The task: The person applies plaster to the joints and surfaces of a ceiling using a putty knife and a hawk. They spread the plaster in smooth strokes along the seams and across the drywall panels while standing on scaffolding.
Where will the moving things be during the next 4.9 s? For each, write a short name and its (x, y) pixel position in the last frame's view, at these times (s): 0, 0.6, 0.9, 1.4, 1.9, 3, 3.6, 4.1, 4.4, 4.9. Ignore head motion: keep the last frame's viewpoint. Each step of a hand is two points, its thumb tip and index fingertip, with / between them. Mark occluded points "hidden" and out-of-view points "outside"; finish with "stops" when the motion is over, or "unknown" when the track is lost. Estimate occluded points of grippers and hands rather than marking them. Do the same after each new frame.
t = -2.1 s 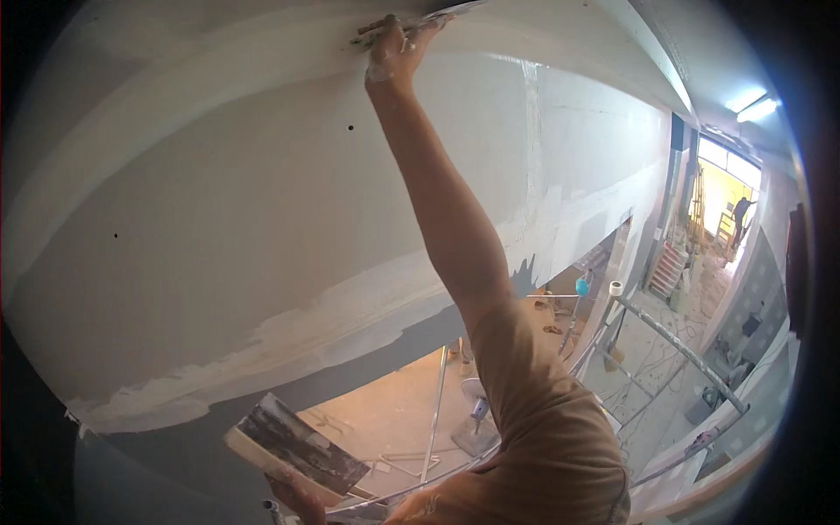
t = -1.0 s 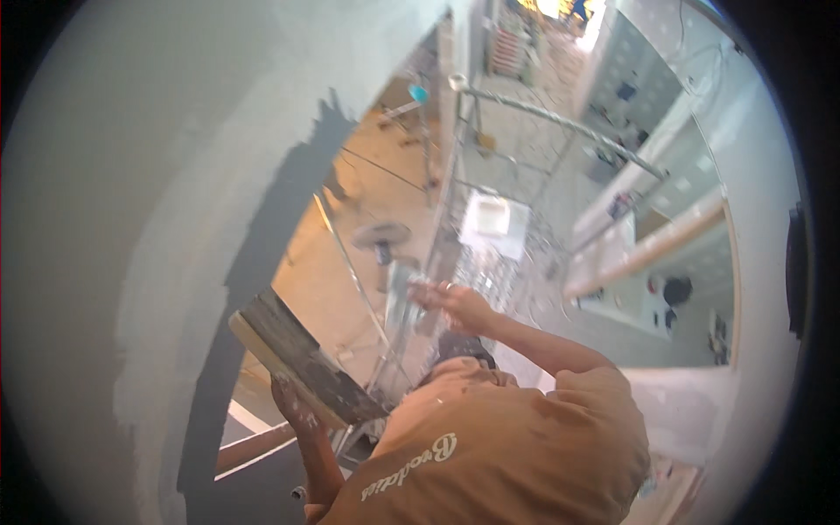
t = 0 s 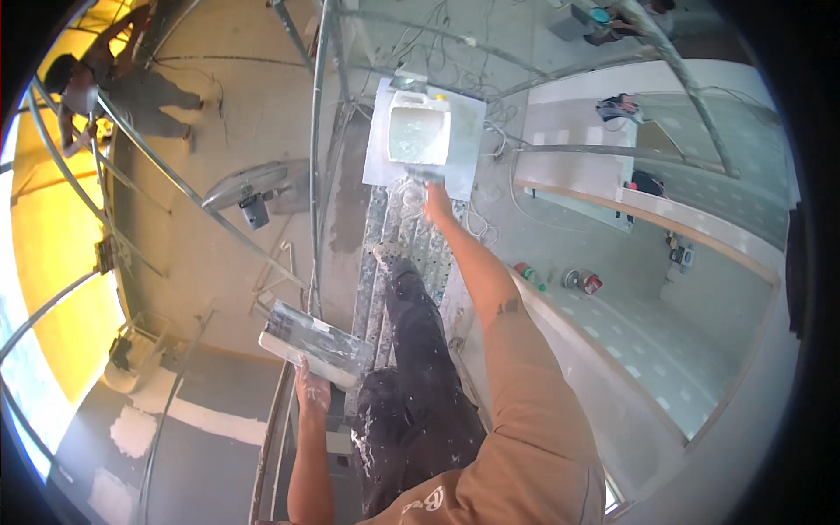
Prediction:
metal putty knife with pale handle: (427, 181) (426, 139) (460, 143) (581, 198) (648, 465) hidden hidden hidden hidden hidden
wide plastering blade with wooden grip (hawk): (316, 345) (318, 308) (338, 244) (456, 108) outside outside outside outside outside outside
left hand: (302, 356)/(304, 341) (306, 316)/(305, 308) (326, 254)/(323, 243) (422, 96)/(440, 94) outside outside outside outside outside outside
right hand: (423, 200)/(427, 179) (426, 154)/(424, 137) (459, 160)/(459, 150) (595, 239)/(598, 191) (611, 475)/(642, 469) unknown

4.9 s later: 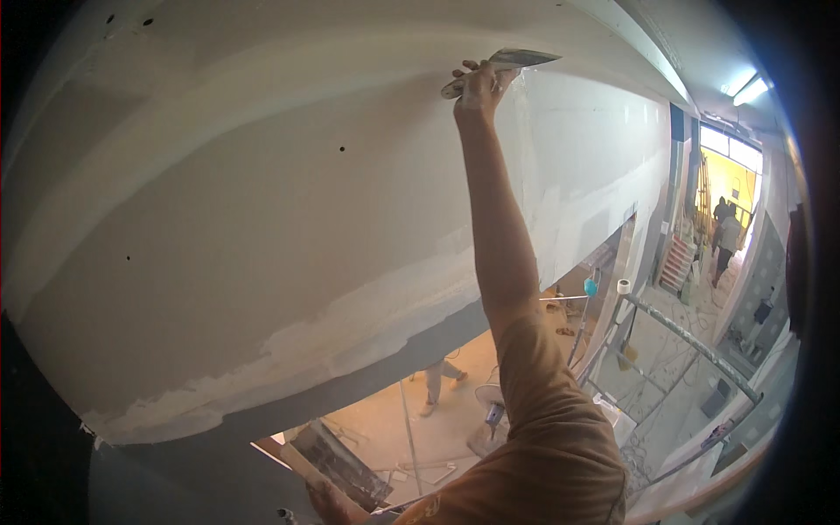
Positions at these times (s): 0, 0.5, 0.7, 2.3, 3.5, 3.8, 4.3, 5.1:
metal putty knife with pale handle: (503, 66) (506, 49) (490, 38) (225, 401) (344, 231) (469, 61) (479, 41) (249, 68)
wide plastering blade with wooden grip (hawk): (335, 469) (338, 471) (339, 476) (262, 459) (268, 461) (276, 464) (287, 479) (267, 515)
left hand: (323, 481)/(308, 474) (327, 484)/(313, 480) (327, 488)/(313, 483) (251, 488)/(247, 475) (274, 485)/(256, 475) (270, 479)/(251, 468) (278, 495)/(261, 484) outside/(245, 517)
right hand: (480, 58)/(502, 52) (490, 48)/(516, 40) (458, 42)/(495, 31) (247, 393)/(202, 382) (339, 273)/(334, 253) (444, 64)/(454, 61) (455, 42)/(470, 31) (216, 84)/(285, 46)

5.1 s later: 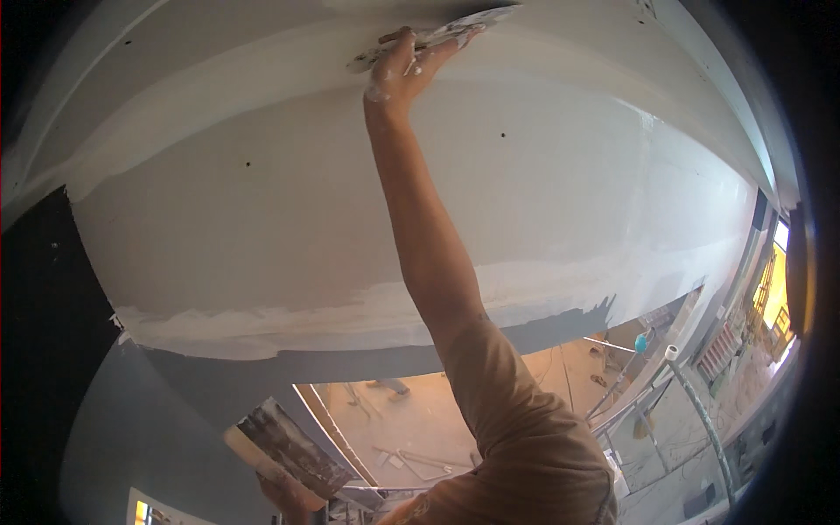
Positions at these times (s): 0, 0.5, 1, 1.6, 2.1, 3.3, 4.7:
metal putty knife with pale handle: (440, 31) (326, 44) (339, 371) (632, 93) (556, 61) (315, 388) (337, 454)
wide plastering blade with wooden grip (hawk): (286, 454) (265, 459) (274, 404) (287, 420) (291, 438) (239, 420) (236, 473)
left hand: (282, 467)/(262, 450) (262, 475)/(237, 461) (273, 411)/(271, 398) (281, 428)/(288, 419) (306, 446)/(290, 435) (235, 446)/(226, 436) (235, 481)/(223, 476)
right hand: (405, 33)/(476, 26) (288, 60)/(354, 30) (385, 381)/(340, 375) (615, 87)/(626, 81) (535, 58)/(577, 54) (337, 408)/(322, 396) (359, 454)/(342, 449)

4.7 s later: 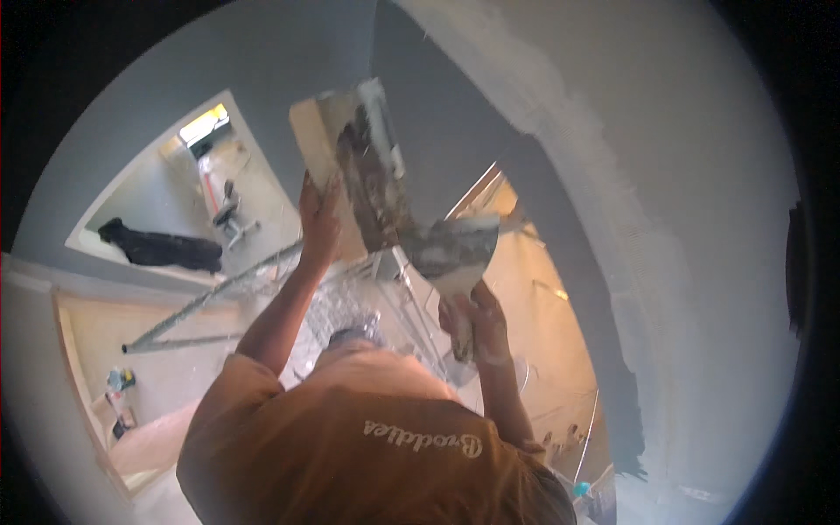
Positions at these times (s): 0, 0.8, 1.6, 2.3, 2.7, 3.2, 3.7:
metal putty knife with pale handle: (453, 266) (471, 248) hidden hidden hidden hidden hidden
wide plastering blade with wooden grip (hawk): (352, 168) (388, 168) (442, 145) (426, 136) (412, 133) (407, 130) (405, 136)
left hand: (342, 173)/(337, 156) (372, 178)/(366, 157) (424, 141)/(428, 117) (403, 131)/(404, 111) (386, 126)/(388, 107) (383, 121)/(382, 106) (382, 129)/(386, 109)
right hand: (467, 294)/(461, 269) (477, 276)/(471, 258) unknown

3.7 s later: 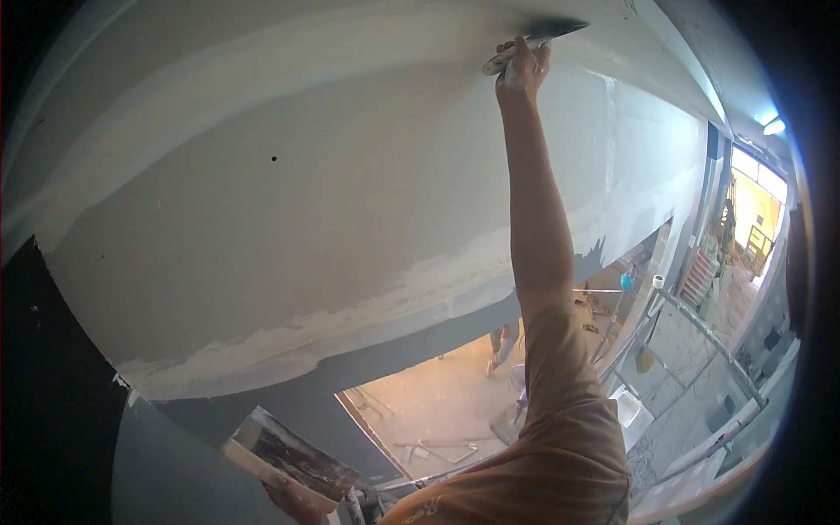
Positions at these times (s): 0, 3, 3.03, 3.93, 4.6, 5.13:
metal putty knife with pale handle: (535, 39) (574, 523) (578, 519) (616, 416) (618, 420) (654, 385)
wide plastering blade with wooden grip (hawk): (291, 461) (481, 441) (485, 439) (546, 439) (564, 428) (622, 391)
left hand: (282, 476)/(262, 465) (474, 434)/(477, 439) (480, 433)/(482, 438) (545, 434)/(541, 438) (563, 422)/(558, 427) (619, 386)/(618, 389)
right hand: (516, 34)/(528, 30) (568, 524)/(570, 524) (573, 519)/(575, 519) (614, 421)/(617, 417) (617, 429)/(618, 420) (653, 392)/(654, 390)

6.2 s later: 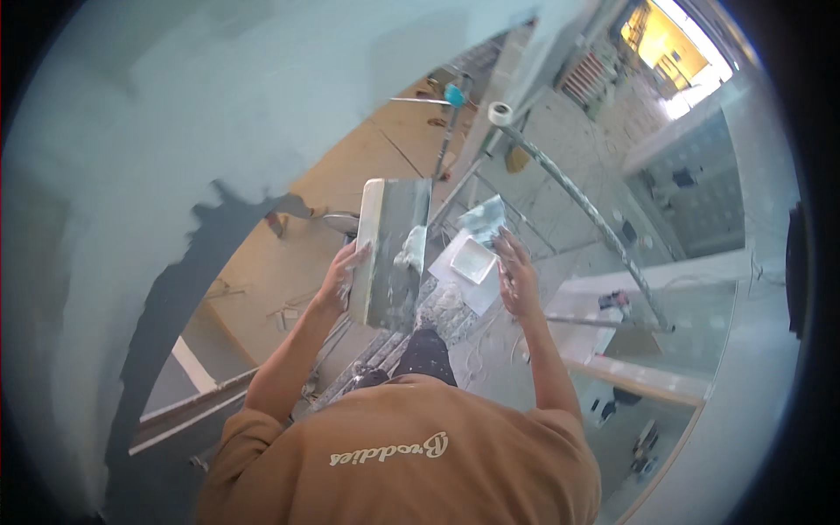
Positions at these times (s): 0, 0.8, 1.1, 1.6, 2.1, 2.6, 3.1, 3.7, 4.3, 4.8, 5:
metal putty knife with pale handle: (490, 228) (221, 341) (215, 434) (195, 409) (226, 460) (180, 480) (174, 495) (173, 483) (155, 491) (136, 489) (103, 513)
wide plastering blade with wooden grip (hawk): (390, 253) (212, 395) (212, 432) (218, 508) (235, 507) (199, 506) (184, 506) (174, 516) (171, 509) (179, 508) outside
left hand: (371, 243)/(383, 238) (228, 420)/(213, 409) (209, 456)/(206, 442) outside/(226, 519) (239, 524)/(237, 515) (209, 516)/(204, 516) (186, 520)/(181, 506) outside/(176, 521) (179, 523)/(171, 517) outside/(172, 513) outside
right hand: (505, 264)/(499, 238) (248, 346)/(233, 333) (235, 403)/(211, 428) (215, 408)/(213, 411) (229, 452)/(228, 452) (184, 476)/(182, 474) (179, 477)/(171, 493) (177, 479)/(176, 477) (159, 489)/(157, 486) (145, 492)/(140, 484) (123, 523)/(112, 513)

